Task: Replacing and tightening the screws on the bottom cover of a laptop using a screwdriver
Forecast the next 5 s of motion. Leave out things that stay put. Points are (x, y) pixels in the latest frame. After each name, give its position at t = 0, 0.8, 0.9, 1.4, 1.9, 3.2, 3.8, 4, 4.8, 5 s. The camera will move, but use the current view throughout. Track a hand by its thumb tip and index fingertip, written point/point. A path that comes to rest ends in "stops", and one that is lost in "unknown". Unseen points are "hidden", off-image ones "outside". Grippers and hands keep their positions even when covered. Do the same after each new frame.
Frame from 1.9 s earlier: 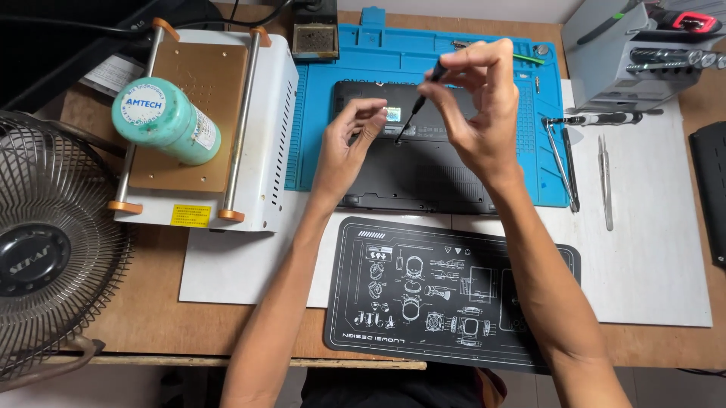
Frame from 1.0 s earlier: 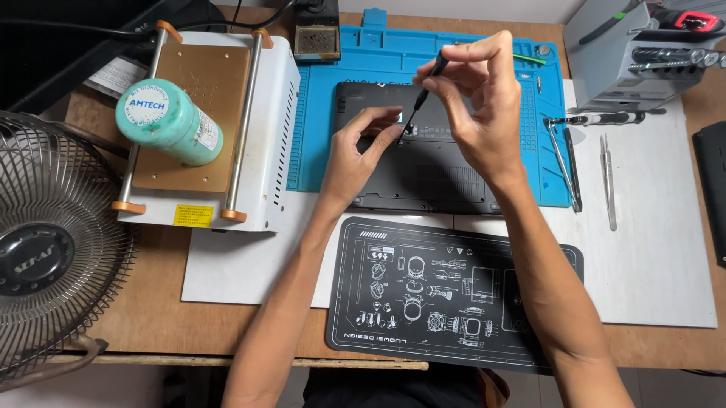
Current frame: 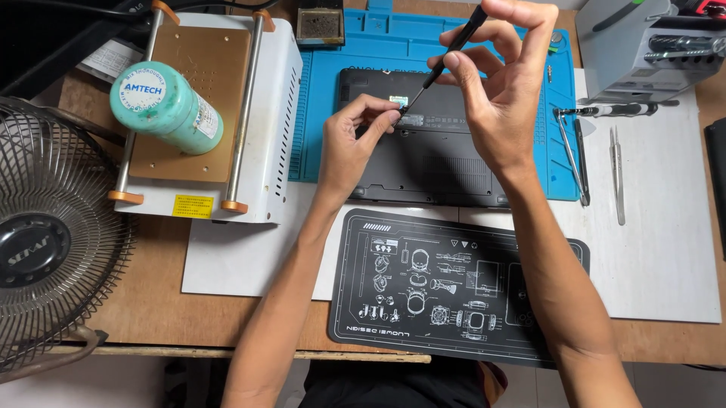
black precision screwdriver with blue cap: (439, 68) (458, 60) (456, 62) (443, 122) (438, 165) (433, 159) (429, 157) (434, 163) (435, 163) (427, 161)
left hand: (394, 113)/(397, 111) (388, 114)/(393, 115) (385, 114)/(392, 117) (381, 113)/(394, 88) (379, 110)/(402, 101) (410, 179)/(414, 177) (411, 177)/(410, 173) (411, 178)/(410, 176) (402, 167)/(398, 168) (396, 159)/(397, 160)
right hand: (451, 48)/(493, 18) (497, 34)/outside (495, 38)/outside (462, 108)/(500, 86) (434, 170)/(474, 140) (436, 159)/(468, 139) (440, 155)/(465, 136) (440, 159)/(472, 139) (444, 158)/(476, 139) (432, 164)/(464, 135)

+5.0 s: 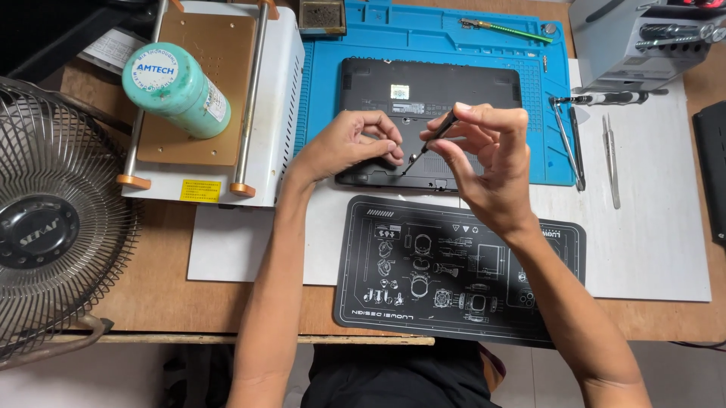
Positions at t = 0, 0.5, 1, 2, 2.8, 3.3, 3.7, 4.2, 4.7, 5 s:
black precision screwdriver with blue cap: (431, 142) (485, 113) (485, 113) (343, 145) (338, 138) (351, 114) (442, 40) (437, 48) (456, 36) (452, 38)
left hand: (398, 145)/(399, 146) (403, 141)/(400, 143) (401, 135)/(403, 138) (324, 71)/(362, 83) (322, 66)/(356, 81) (337, 69)/(369, 85) (378, 97)/(384, 89) (373, 93)/(373, 95) (367, 87)/(367, 96) (368, 88)/(364, 98)
right hand: (435, 145)/(468, 114) (503, 104)/(570, 94) (511, 103)/(580, 98) (348, 149)/(368, 125) (335, 144)/(345, 122) (357, 102)/(373, 67) (467, 14)/outside (458, 20)/outside (489, 10)/outside (491, 8)/outside

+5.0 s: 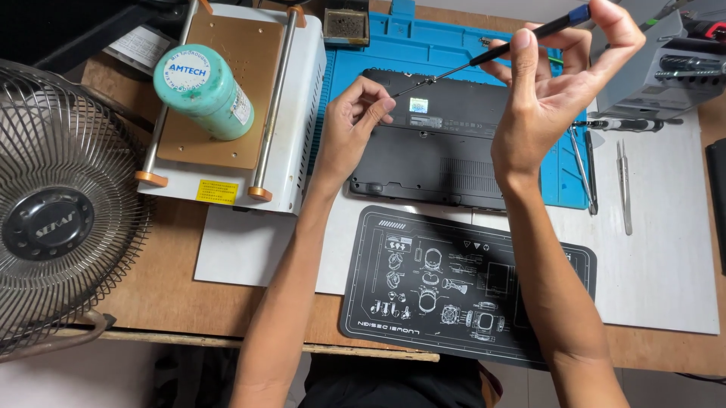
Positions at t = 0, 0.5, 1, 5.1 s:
black precision screwdriver with blue cap: (485, 57) (483, 62) (413, 29) (372, 20)
left hand: (392, 99)/(387, 108) (392, 102)/(389, 113) (358, 106)/(350, 73) (361, 109)/(361, 81)
right hand: (527, 30)/(588, 14) (518, 33)/(583, 20) (438, 15)/outside outside

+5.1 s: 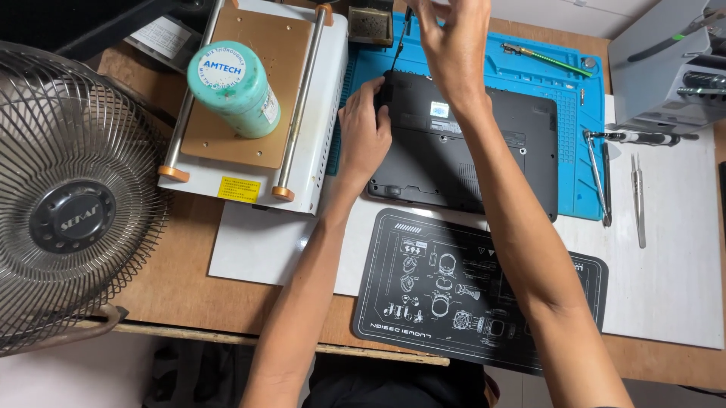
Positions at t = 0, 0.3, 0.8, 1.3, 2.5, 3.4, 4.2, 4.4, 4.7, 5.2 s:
black precision screwdriver with blue cap: (406, 23) (440, 21) (449, 44) (461, 35) (471, 29) (405, 80) (410, 78) (414, 81) (414, 76) (409, 77)
left hand: (382, 110)/(384, 82) (392, 95)/(380, 71) (403, 95)/(401, 87) (394, 91)/(397, 98) (401, 93)/(401, 86) (342, 80)/(366, 63) (345, 79)/(373, 66) (346, 79)/(378, 69) (348, 78)/(387, 76) (353, 78)/(393, 76)
right hand: outside outside (463, 22)/outside (479, 9)/outside (501, 7)/outside (410, 65)/(432, 33) (408, 61)/(434, 37) (411, 60)/(438, 37) (414, 57)/(441, 36) (405, 66)/(433, 41)

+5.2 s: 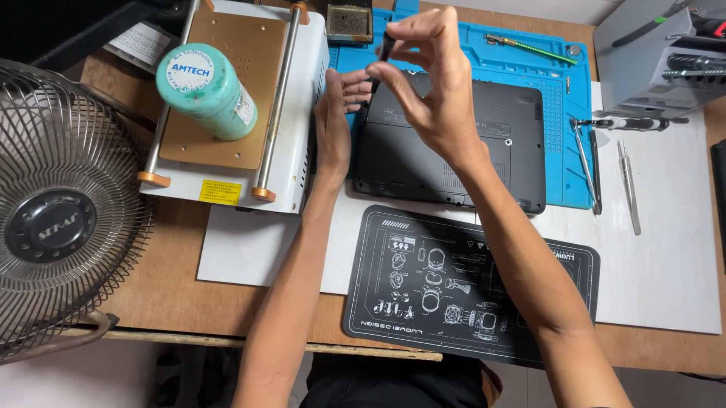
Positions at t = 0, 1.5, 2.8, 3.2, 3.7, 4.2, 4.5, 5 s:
black precision screwdriver with blue cap: (379, 73) (435, 39) (450, 29) (441, 34) (455, 20) (445, 19) (437, 11) (437, 8)
left hand: (327, 76)/(372, 73) (390, 96)/(390, 98) (398, 102)/(397, 103) (391, 101)/(395, 104) (391, 100)/(370, 63) (385, 95)/(365, 63) (383, 95)/(365, 64) (381, 93)/(375, 70)
right hand: (374, 61)/(400, 35) (443, 7)/outside outside (461, 7)/outside (477, 0)/outside (458, 3)/outside outside outside

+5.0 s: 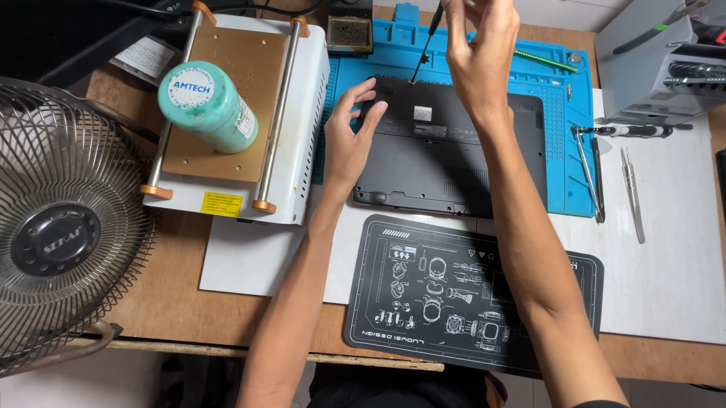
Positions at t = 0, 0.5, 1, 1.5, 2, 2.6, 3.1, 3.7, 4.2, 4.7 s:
black precision screwdriver with blue cap: (436, 22) (439, 22) (439, 24) (437, 32) (434, 33) (411, 53) stops
left hand: (381, 104)/(375, 81) (376, 101)/(375, 83) (375, 101)/(376, 86) (376, 102)/(377, 88) (377, 102)/(378, 88) (393, 109)/(397, 97) (393, 107)/(391, 99) (386, 105)/(387, 105) (382, 103)/(382, 98) (383, 103)/(378, 96)
right hand: outside outside outside (440, 6)/outside (436, 15)/(453, 5) (410, 31)/(437, 6) (407, 30)/(446, 20) (407, 32)/(444, 24) (410, 29)/(449, 7) (414, 27)/outside

